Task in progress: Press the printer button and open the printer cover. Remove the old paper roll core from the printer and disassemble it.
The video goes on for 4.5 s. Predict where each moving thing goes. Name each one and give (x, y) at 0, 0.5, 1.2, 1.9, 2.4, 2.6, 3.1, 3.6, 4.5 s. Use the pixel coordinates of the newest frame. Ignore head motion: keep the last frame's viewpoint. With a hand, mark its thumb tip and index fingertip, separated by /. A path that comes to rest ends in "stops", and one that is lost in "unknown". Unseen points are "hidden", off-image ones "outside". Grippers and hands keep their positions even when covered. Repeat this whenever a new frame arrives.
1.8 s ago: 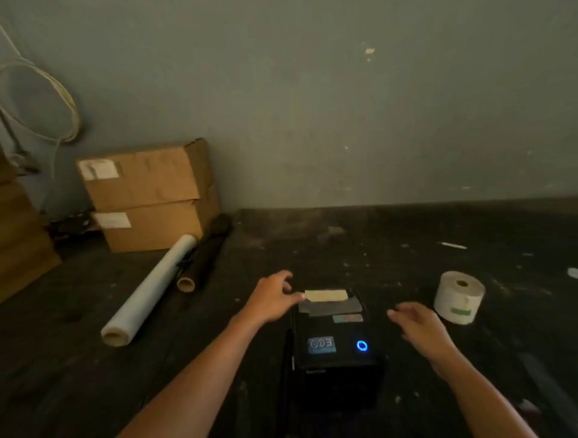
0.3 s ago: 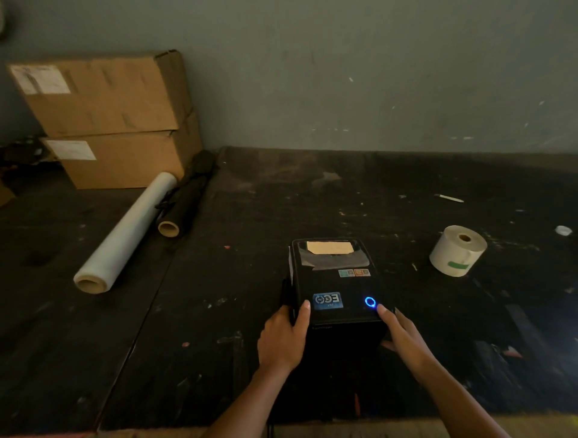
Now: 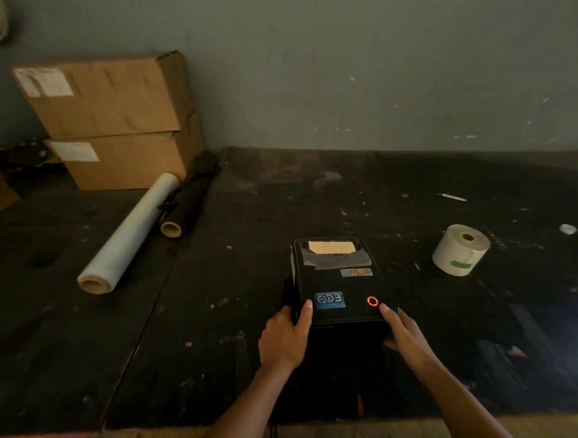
black label printer's hinged cover: (338, 282) (338, 280) (339, 235) (325, 213) stops
empty brown cardboard core: hidden hidden (330, 273) (330, 273) (330, 273) (330, 273) (330, 273) (333, 272) (439, 295)
black roll spindle with end plate: hidden hidden hidden hidden hidden (357, 268) (359, 270) (359, 269) (472, 301)
black detachable spindle end plate: hidden hidden hidden hidden hidden (309, 271) (307, 270) (309, 266) (410, 289)
left hand: (310, 300)/(309, 313) (308, 295)/(307, 307) (300, 194)/(295, 224) (296, 171)/(299, 187) (278, 168)/(287, 180) (285, 232)/(288, 242) (313, 269)/(302, 259) (314, 264)/(306, 253) (419, 276)/(406, 266)
right hand: (379, 306)/(386, 304) (378, 291)/(385, 304) (360, 209)/(371, 203) (349, 173)/(344, 180) (377, 174)/(369, 181) (381, 241)/(378, 247) (350, 283)/(360, 263) (342, 280)/(357, 254) (476, 300)/(477, 286)

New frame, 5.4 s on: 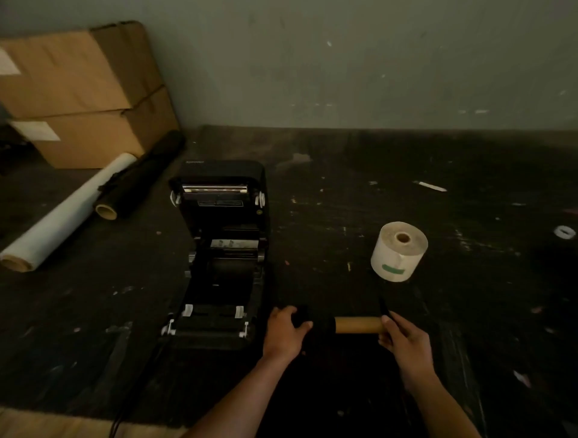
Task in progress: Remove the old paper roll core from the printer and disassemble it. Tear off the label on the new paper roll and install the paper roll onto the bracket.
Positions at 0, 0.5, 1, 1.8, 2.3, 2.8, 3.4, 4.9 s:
empty brown cardboard core: (359, 325) (349, 302) (357, 298) (346, 332) stops
black roll spindle with end plate: (382, 321) (375, 290) (382, 284) (419, 331) (406, 345) (406, 342) hidden hidden
white label paper roll: (399, 252) (399, 252) (399, 252) (399, 252) (399, 252) (399, 252) (395, 250) (332, 268)
small green sticker label: (393, 269) (393, 269) (393, 269) (393, 269) (393, 269) (393, 269) (390, 268) (338, 269)
left hand: (312, 319)/(300, 309) (323, 296)/(332, 303) (334, 302)/(342, 306) (330, 335)/(328, 323) (334, 343)/(328, 324) (343, 334)/(331, 312) (366, 266)/(361, 256) (332, 250)/(317, 254)
right hand: (384, 319)/(387, 310) (377, 289)/(375, 279) (380, 283)/(374, 281) (443, 331)/(440, 330) (422, 337)/(418, 346) (425, 331)/(425, 333) (384, 256)/(395, 235) (340, 260)/(332, 249)

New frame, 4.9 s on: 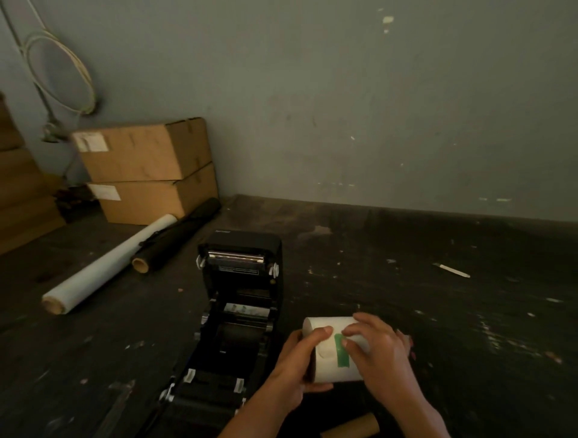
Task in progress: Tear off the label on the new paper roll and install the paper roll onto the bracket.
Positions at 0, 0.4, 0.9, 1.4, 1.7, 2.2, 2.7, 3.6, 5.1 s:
black roll spindle with end plate: hidden hidden hidden outside outside outside outside outside (387, 394)
white label paper roll: (336, 349) (354, 355) (346, 353) (329, 359) (329, 359) (333, 369) (346, 398) (297, 426) (306, 405)
small green sticker label: (341, 350) (359, 359) (357, 358) (398, 394) stops
left hand: (335, 329)/(322, 332) (355, 336)/(335, 331) (346, 332)/(329, 336) (323, 341)/(309, 348) (323, 338)/(308, 347) (324, 350)/(314, 353) (335, 390)/(336, 377) (282, 418)/(287, 407) (276, 399)/(297, 392)
right hand: (342, 341)/(336, 328) (358, 346)/(355, 342) (357, 351)/(355, 349) (399, 382)/(394, 371) (398, 384)/(395, 376) (385, 340)/(381, 354) (375, 393)/(363, 385) outside (427, 381)/(436, 371)

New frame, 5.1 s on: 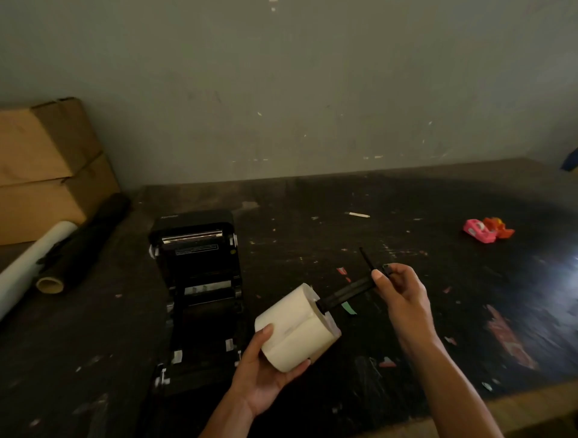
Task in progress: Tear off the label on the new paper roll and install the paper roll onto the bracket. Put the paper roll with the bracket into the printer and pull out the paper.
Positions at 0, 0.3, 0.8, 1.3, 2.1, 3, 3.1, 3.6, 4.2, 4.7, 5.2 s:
black roll spindle with end plate: (354, 289) (349, 288) (329, 302) (352, 306) (330, 313) (309, 306) (304, 304) hidden hidden hidden hidden
black detachable spindle end plate: hidden hidden hidden hidden (280, 345) (294, 298) (295, 299) (288, 304) (263, 307) (183, 305) (162, 299)
white label paper roll: (297, 327) (291, 326) (302, 317) (319, 315) (363, 319) (343, 310) (338, 308) (322, 307) (297, 300) (218, 290) (198, 289)
left hand: (276, 330)/(285, 324) (273, 327)/(281, 323) (288, 320)/(293, 313) (314, 323)/(298, 294) (290, 364)/(274, 345) (293, 307)/(302, 282) (291, 310)/(302, 282) (282, 321)/(282, 288) (258, 295)/(263, 292) (194, 289)/(201, 288) (177, 290)/(182, 282)
right hand: (375, 273)/(378, 265) (367, 276)/(369, 269) (328, 296)/(326, 295) (330, 305)/(333, 291) (377, 308)/(373, 306) (356, 299)/(350, 299) (351, 297)/(345, 297) (332, 295)/(331, 293) (306, 290)/(316, 274) (230, 266)/(235, 261) (210, 261)/(215, 269)

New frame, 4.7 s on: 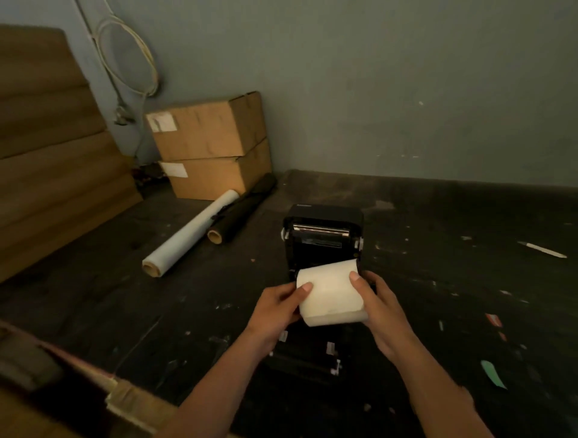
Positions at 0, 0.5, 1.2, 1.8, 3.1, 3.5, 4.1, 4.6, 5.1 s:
black roll spindle with end plate: hidden hidden (335, 278) (338, 291) (339, 307) stops
black detachable spindle end plate: (296, 294) (282, 280) (281, 275) (288, 280) (288, 293) stops
white label paper roll: (331, 293) (313, 282) (311, 278) (315, 288) (314, 303) stops
left hand: (309, 284)/(316, 284) (294, 277)/(300, 271) (292, 271)/(297, 267) (299, 280)/(303, 272) (300, 303)/(297, 283) (302, 303)/(300, 286) (298, 305)/(292, 301) (293, 312)/(288, 319) (294, 319)/(289, 327)
right hand: (349, 273)/(355, 267) (330, 260)/(333, 267) (343, 278)/(336, 279) (343, 293)/(338, 286) (338, 309)/(338, 309) (328, 320)/(333, 321) (328, 312)/(325, 318) (328, 318)/(325, 329) (327, 324)/(326, 332)

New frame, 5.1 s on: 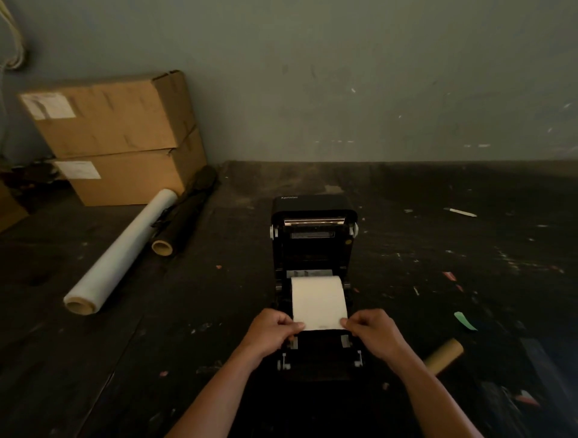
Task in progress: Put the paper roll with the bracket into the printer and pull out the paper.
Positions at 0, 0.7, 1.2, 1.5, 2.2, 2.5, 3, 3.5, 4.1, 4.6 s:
left hand: (304, 322)/(301, 333) (300, 327)/(298, 336) (300, 327)/(296, 337) (300, 328)/(297, 335) (300, 329)/(296, 339) (299, 328)/(296, 337) (299, 330)/(289, 339) stops
right hand: (341, 318)/(341, 327) (338, 326)/(339, 331) (339, 327)/(340, 333) (338, 328)/(340, 333) (340, 328)/(343, 334) (339, 328)/(340, 333) (339, 328)/(340, 334) (339, 329)/(339, 335) (338, 330)/(338, 332) (329, 344)/(325, 336)

